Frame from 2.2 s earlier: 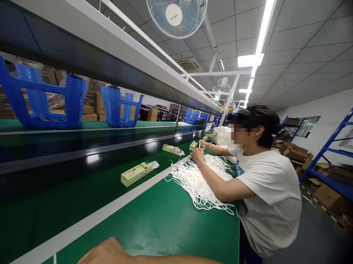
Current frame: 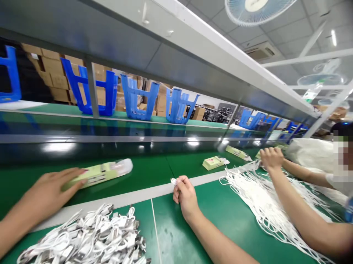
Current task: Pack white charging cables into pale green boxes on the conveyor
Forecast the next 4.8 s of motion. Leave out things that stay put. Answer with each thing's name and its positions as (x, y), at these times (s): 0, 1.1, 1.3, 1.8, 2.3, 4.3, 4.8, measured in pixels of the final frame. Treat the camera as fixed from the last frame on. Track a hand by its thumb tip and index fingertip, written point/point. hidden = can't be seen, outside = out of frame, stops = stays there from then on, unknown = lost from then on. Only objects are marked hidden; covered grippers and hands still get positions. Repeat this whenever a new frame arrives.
pale green box: (99, 174) (119, 178) (117, 178) (119, 184) (118, 183) (161, 172) (161, 172)
coiled white charging cable: (174, 182) (146, 168) (143, 169) (144, 175) (142, 178) hidden hidden
coiled white charging cable: hidden hidden hidden hidden hidden (182, 210) (187, 198)
left hand: (81, 183)/(84, 173) (96, 191)/(102, 183) (93, 191)/(98, 183) (99, 191)/(105, 178) (98, 191)/(102, 174) unknown
right hand: (178, 179)/(179, 184) (143, 169)/(140, 167) (145, 175)/(139, 173) (142, 178)/(142, 172) (146, 177)/(141, 177) (179, 197)/(172, 197) (186, 187)/(179, 186)

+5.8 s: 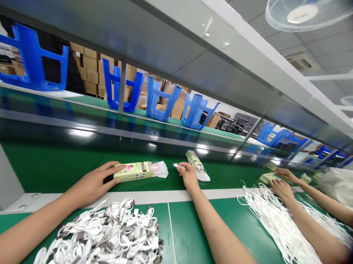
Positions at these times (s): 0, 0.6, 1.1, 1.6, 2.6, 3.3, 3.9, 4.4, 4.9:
pale green box: (195, 162) (236, 168) stops
pale green box: (135, 172) (137, 176) (136, 178) (138, 180) (178, 183) (178, 183) (173, 165) (203, 162) (203, 162)
pale green box: hidden hidden hidden (33, 163) (33, 163) (33, 163) (105, 165) (128, 172) (137, 176)
coiled white charging cable: (178, 166) (158, 174) hidden hidden hidden hidden hidden hidden hidden
coiled white charging cable: hidden hidden hidden hidden (153, 247) (196, 202) (168, 172) (161, 172) (158, 175)
left hand: (118, 179)/(124, 166) (120, 184)/(127, 171) (120, 182)/(127, 170) (121, 183)/(128, 171) (120, 180)/(123, 166) (84, 158)/(84, 144) (101, 166)/(104, 151) (115, 174)/(123, 165) (121, 182)/(129, 172)
right hand: (178, 166)/(178, 164) (157, 176)/(154, 172) (162, 182)/(157, 179) (161, 181)/(157, 180) (157, 258)/(149, 244) (198, 187)/(196, 189) (172, 170)/(173, 170) (166, 170)/(166, 168) (162, 177)/(157, 175)

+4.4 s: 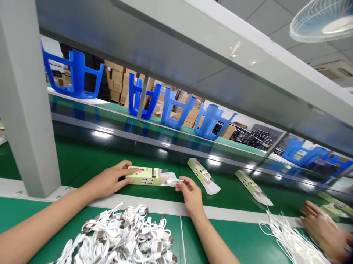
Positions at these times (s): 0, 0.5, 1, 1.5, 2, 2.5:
pale green box: (146, 177) (154, 183) (153, 179) (154, 181) stops
left hand: (132, 177)/(139, 169) (137, 186)/(145, 177) (136, 183)/(142, 174) stops
right hand: (180, 180)/(180, 178) (175, 186)/(171, 184) (168, 196)/(171, 178) (177, 190)/(172, 184) (178, 191)/(170, 186) (173, 193)/(170, 193)

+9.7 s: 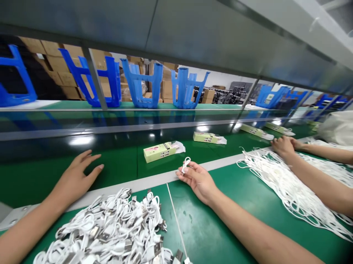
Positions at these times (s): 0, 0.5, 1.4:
coiled white charging cable: (186, 164) (187, 168) (194, 169)

